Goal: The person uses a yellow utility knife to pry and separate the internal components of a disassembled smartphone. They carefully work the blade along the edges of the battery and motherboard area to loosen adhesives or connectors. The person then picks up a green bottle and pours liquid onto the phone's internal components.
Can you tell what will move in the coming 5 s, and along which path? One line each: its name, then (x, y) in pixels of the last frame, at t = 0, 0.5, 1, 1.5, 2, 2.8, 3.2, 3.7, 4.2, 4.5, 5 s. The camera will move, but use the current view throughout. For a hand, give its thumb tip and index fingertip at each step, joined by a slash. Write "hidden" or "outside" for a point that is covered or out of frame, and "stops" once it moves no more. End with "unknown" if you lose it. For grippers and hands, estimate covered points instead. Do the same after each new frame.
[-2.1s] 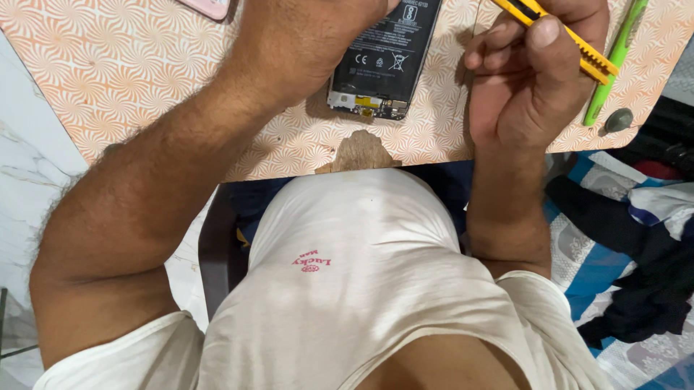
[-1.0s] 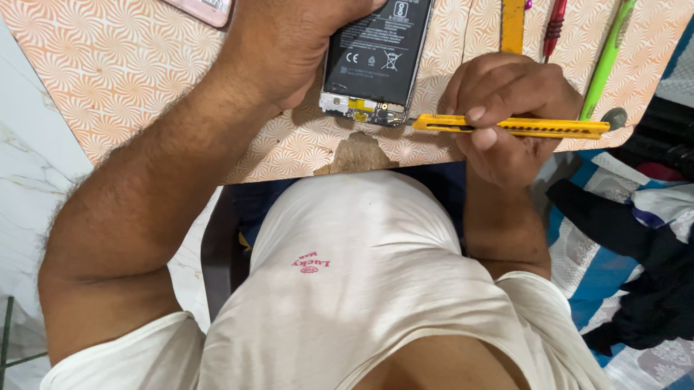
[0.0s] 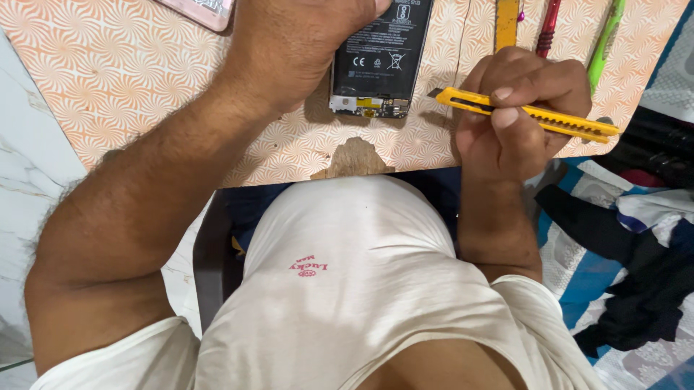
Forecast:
opened smartphone with black battery: (382, 54) (382, 49) (381, 50) (381, 51) (381, 54) (390, 26) (390, 24) (389, 26) (393, 20) (395, 18) (397, 12)
yellow utility knife: (524, 114) (514, 118) (509, 122) (512, 121) (510, 121) (469, 89) (457, 102) (452, 107) (446, 105) (451, 103) (445, 98)
left hand: (377, 0)/(372, 3) outside outside outside/(372, 3) outside/(374, 3) outside outside outside (392, 28)/outside (391, 29)/outside (391, 43)/outside
right hand: (506, 105)/(516, 95) (492, 110)/(502, 100) (489, 109)/(497, 100) (491, 113)/(497, 102) (491, 112)/(499, 103) (396, 113)/(464, 59) (399, 117)/(455, 81) (395, 116)/(454, 85) (390, 112)/(444, 84) (390, 107)/(451, 79) (386, 107)/(449, 73)

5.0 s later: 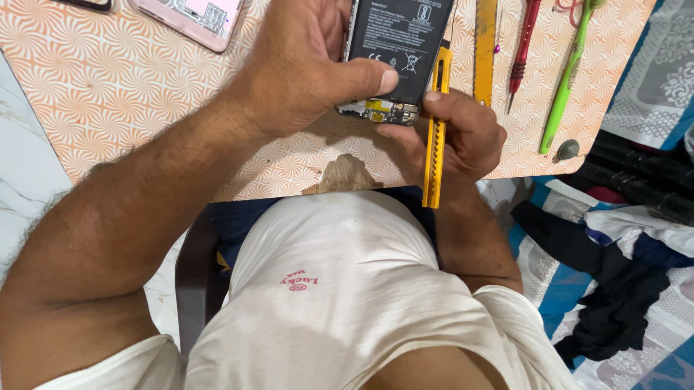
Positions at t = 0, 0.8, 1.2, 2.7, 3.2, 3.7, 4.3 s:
opened smartphone with black battery: (397, 50) (401, 49) (401, 46) (391, 33) (386, 21) (388, 13) (394, 18)
yellow utility knife: (437, 125) (439, 125) (439, 122) (501, 112) (464, 161) (466, 154) (489, 150)
left hand: (393, 76)/(400, 9) (382, 62)/(401, 13) (390, 85)/outside (388, 79)/outside (387, 66)/outside (386, 69)/outside (393, 76)/outside
right hand: (383, 131)/(441, 103) (382, 125)/(442, 96) (385, 127)/(441, 100) (504, 120)/(518, 78) (440, 141)/(458, 132) (447, 136)/(464, 125) (479, 134)/(498, 115)

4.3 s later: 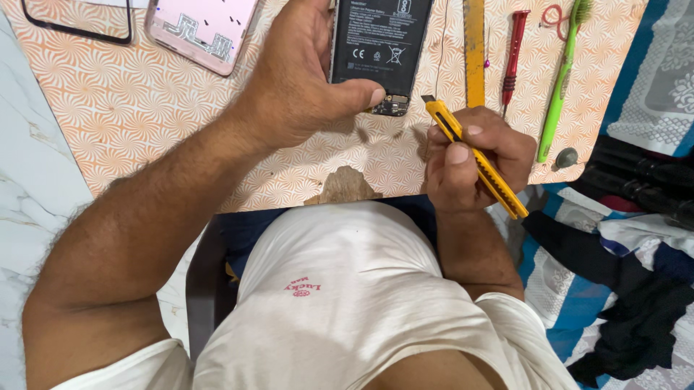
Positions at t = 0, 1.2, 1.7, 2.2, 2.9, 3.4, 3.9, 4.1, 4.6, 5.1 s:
opened smartphone with black battery: (380, 39) (382, 44) (378, 40) (373, 35) (375, 36) (376, 37) outside outside (377, 30) (369, 36)
yellow utility knife: (475, 157) (474, 151) (476, 154) (471, 154) (460, 159) (462, 159) (478, 139) (486, 129) (456, 157) (443, 160)
left hand: (382, 91)/(376, 4) (381, 94)/(374, 10) (382, 92)/(368, 4) (378, 88)/outside (379, 87)/(364, 4) (379, 88)/(365, 4) (378, 89)/outside (379, 96)/outside (372, 84)/(371, 8) (372, 81)/(362, 7)
right hand: (465, 143)/(482, 124) (461, 140)/(476, 123) (463, 141)/(480, 124) (457, 140)/(474, 126) (441, 144)/(456, 134) (445, 146)/(461, 133) (461, 137)/(489, 118) (467, 140)/(498, 106) (436, 143)/(455, 138) (417, 142)/(433, 137)

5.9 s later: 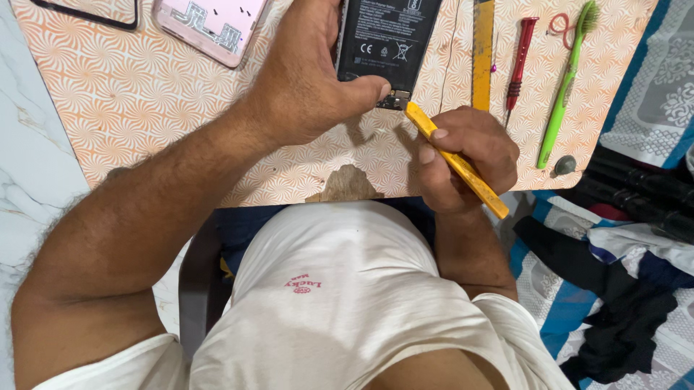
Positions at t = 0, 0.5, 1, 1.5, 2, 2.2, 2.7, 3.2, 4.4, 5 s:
opened smartphone with black battery: (388, 36) (389, 36) (389, 35) (387, 33) (388, 35) (388, 35) (385, 36) (384, 36) (396, 59) (397, 61)
yellow utility knife: (455, 158) (457, 158) (455, 159) (451, 160) (451, 161) (453, 161) (456, 158) (456, 157) (466, 117) (464, 118)
left hand: (385, 84)/(383, 7) (385, 86)/(384, 5) (387, 84)/(384, 7) (385, 81)/(382, 5) (387, 84)/(383, 6) (386, 84)/(384, 6) (397, 98)/(387, 6) (400, 92)/(386, 6) (403, 107)/(395, 28) (402, 109)/(395, 26)
right hand: (425, 140)/(445, 134) (427, 140)/(444, 134) (430, 142)/(444, 134) (428, 147)/(438, 140) (429, 147)/(437, 141) (425, 136)/(441, 139) (424, 140)/(442, 137) (425, 138)/(442, 137) (420, 115)/(453, 99) (417, 113)/(450, 99)

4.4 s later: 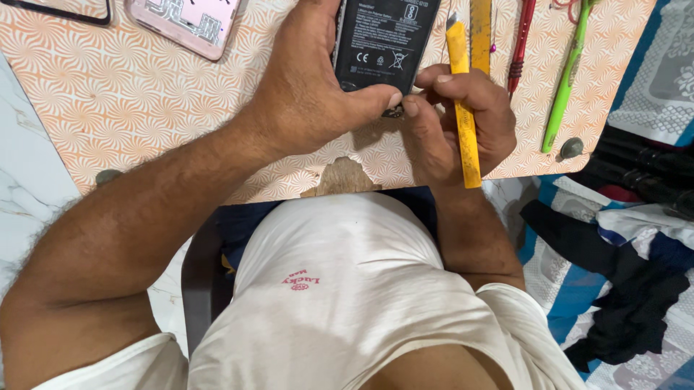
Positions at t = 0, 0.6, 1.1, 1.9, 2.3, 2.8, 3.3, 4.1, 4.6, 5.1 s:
opened smartphone with black battery: (385, 41) (387, 44) (383, 33) (387, 37) (387, 42) (391, 46) (391, 50) stops
left hand: (395, 94)/(382, 7) (394, 95)/(381, 4) (394, 84)/(381, 6) (364, 29)/(383, 12) (362, 31)/(385, 14) (365, 36)/(381, 67) (365, 33)/(388, 51) (368, 35)/(388, 54) (368, 37)/(390, 44) (369, 36)/(386, 50)
right hand: (414, 101)/(448, 83) (410, 99)/(444, 83) (425, 96)/(447, 85) (425, 102)/(447, 87) (422, 107)/(447, 84) (430, 103)/(452, 83) (432, 103)/(453, 88) (433, 105)/(455, 92) (430, 109)/(453, 95) (428, 109)/(452, 95)

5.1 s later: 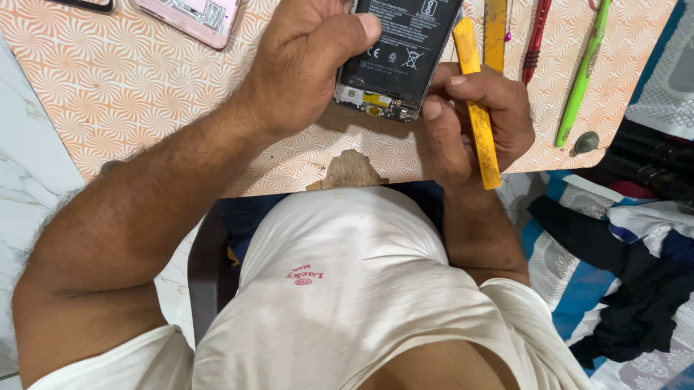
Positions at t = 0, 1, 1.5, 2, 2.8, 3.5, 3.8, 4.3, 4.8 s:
opened smartphone with black battery: (399, 43) (397, 47) (397, 47) (399, 45) outside outside outside outside outside
yellow utility knife: (477, 100) (475, 106) (475, 106) (476, 102) (459, 144) (449, 139) stops
left hand: (372, 24)/(390, 38) (372, 25)/(393, 38) (373, 26)/(393, 42) (375, 23)/(389, 42) outside outside outside outside outside
right hand: (434, 101)/(460, 86) (435, 101)/(460, 90) (434, 101)/(459, 91) (437, 98)/(464, 86) (437, 125)/(451, 115) (425, 119)/(456, 110) (427, 117)/(459, 110) (428, 116)/(460, 109) (431, 111)/(453, 103)

